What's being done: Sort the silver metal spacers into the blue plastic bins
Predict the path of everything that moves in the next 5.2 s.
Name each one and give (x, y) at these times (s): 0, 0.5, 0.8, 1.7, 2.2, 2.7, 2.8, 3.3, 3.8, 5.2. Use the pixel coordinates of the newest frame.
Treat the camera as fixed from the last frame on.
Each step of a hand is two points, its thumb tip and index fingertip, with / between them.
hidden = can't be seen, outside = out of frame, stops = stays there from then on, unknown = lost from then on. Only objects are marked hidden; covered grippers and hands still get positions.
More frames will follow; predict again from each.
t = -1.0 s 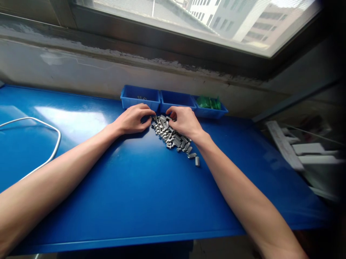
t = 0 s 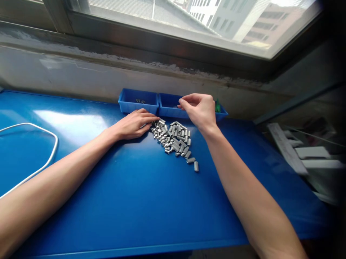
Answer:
silver metal spacer: hidden hidden (160, 120) (163, 117) (175, 102) hidden hidden hidden hidden hidden
silver metal spacer: hidden hidden hidden hidden hidden hidden hidden (161, 119) (164, 108) hidden
left hand: (151, 124)/(160, 120) (151, 124)/(158, 120) (151, 124)/(158, 120) (151, 124)/(157, 119) (151, 125)/(157, 119) (151, 124)/(157, 119) (151, 124)/(157, 119) (151, 124)/(156, 120) (150, 124)/(155, 120) (160, 123)/(158, 121)
right hand: (177, 99)/(176, 101) (162, 121)/(159, 120) (163, 122)/(159, 118) (162, 117)/(161, 116) (172, 102)/(175, 99) (162, 120)/(157, 119) (162, 121)/(157, 121) (163, 119)/(158, 116) (164, 106)/(163, 105) (167, 128)/(163, 125)

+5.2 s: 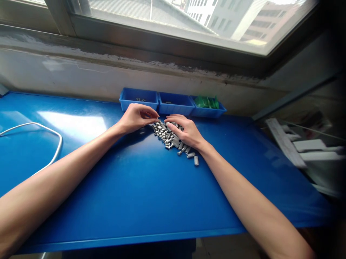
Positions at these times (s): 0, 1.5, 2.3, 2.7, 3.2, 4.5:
small silver metal spacer: hidden hidden (153, 119) (149, 118) (153, 110) hidden
left hand: (160, 120)/(158, 118) (153, 121)/(158, 118) (152, 119)/(156, 118) (150, 119)/(155, 116) (153, 112)/(155, 109) (149, 121)/(152, 118)
right hand: (167, 124)/(163, 122) (172, 117)/(164, 122) stops

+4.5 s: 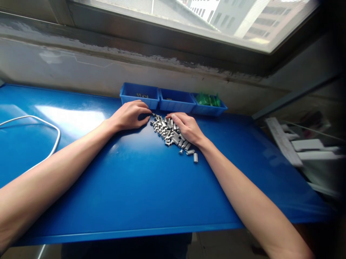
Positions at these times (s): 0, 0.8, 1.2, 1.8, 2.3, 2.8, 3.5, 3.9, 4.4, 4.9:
small silver metal spacer: (154, 114) (151, 113) (151, 112) (144, 93) hidden hidden hidden hidden hidden hidden
small silver metal spacer: (181, 152) (181, 152) (181, 152) (181, 152) (181, 152) (181, 152) (183, 151) (184, 138) (168, 115) (156, 96)
left hand: (150, 118)/(153, 115) (151, 115)/(154, 113) (152, 112)/(153, 109) (144, 92)/(145, 93) (168, 122)/(166, 124) (176, 136)/(175, 138) (182, 151)/(182, 152) (182, 139)/(183, 141) (169, 116)/(170, 116) (157, 97)/(157, 96)
right hand: (171, 115)/(165, 119) (171, 115)/(165, 119) (172, 115)/(165, 119) (171, 116)/(165, 120) (171, 115)/(165, 119) (178, 118)/(174, 116) (178, 116)/(174, 116) (178, 117)/(174, 116) (172, 121)/(169, 121) (173, 118)/(169, 118)

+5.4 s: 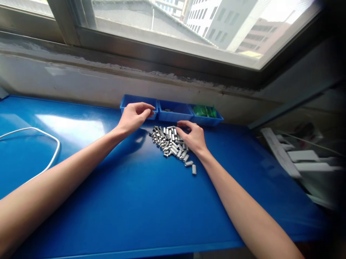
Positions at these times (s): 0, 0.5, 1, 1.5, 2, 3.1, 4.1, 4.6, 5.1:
silver metal spacer: hidden hidden hidden hidden (173, 131) (181, 108) hidden hidden hidden
left hand: (152, 110)/(156, 109) (158, 127)/(162, 124) (159, 131)/(164, 126) (161, 131)/(165, 127) (160, 132)/(164, 128) (160, 132)/(164, 128) (161, 133)/(164, 129) (171, 141)/(173, 141) (184, 159)/(183, 159)
right hand: (177, 127)/(176, 123) (175, 128)/(173, 123) (181, 118)/(182, 118) (179, 117)/(181, 106) (170, 133)/(171, 130) (179, 116)/(182, 107) (168, 132)/(168, 126) (179, 121)/(175, 124) (183, 119)/(175, 123)

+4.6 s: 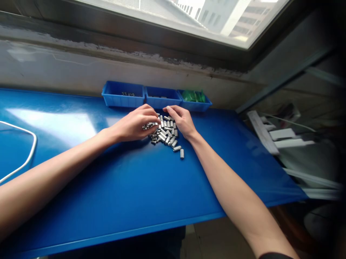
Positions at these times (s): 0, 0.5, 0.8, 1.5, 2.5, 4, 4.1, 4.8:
small silver metal spacer: hidden (170, 142) (168, 135) (130, 90) hidden hidden hidden hidden
silver metal spacer: hidden hidden hidden hidden (165, 116) (167, 105) hidden hidden
left hand: (158, 127)/(161, 127) (172, 144)/(171, 144) (170, 135)/(169, 136) (132, 86)/(130, 87) (148, 118)/(152, 116) (141, 115)/(145, 114) (141, 115)/(143, 115) (142, 116)/(142, 113)
right hand: (166, 106)/(163, 111) (169, 103)/(164, 110) (167, 106)/(162, 111) (159, 114)/(155, 115) (164, 117)/(163, 111) (167, 100)/(166, 100) (168, 104)/(167, 103) (169, 105)/(168, 105)

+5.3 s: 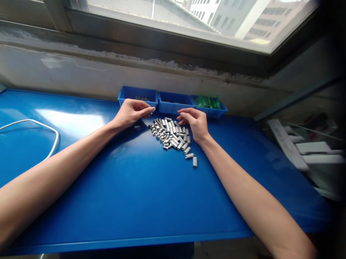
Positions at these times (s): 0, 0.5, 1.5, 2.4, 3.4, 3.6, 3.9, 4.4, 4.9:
small silver metal spacer: (154, 109) (151, 100) hidden hidden hidden hidden hidden hidden hidden
silver metal spacer: hidden hidden hidden (169, 120) (174, 114) (174, 112) (177, 111) (181, 103) hidden
left hand: (157, 108)/(151, 110) (153, 98)/(151, 102) (155, 110)/(154, 114) (157, 112)/(156, 116) (157, 113)/(156, 116) (157, 113)/(157, 117) (157, 114)/(156, 117) (156, 123)/(166, 123) (155, 120)/(159, 121)
right hand: (180, 113)/(178, 112) (170, 121)/(168, 117) (169, 121)/(166, 115) (168, 121)/(167, 116) (173, 115)/(173, 110) (173, 113)/(175, 110) (177, 108)/(178, 107) (183, 99)/(180, 99) (169, 121)/(167, 119)

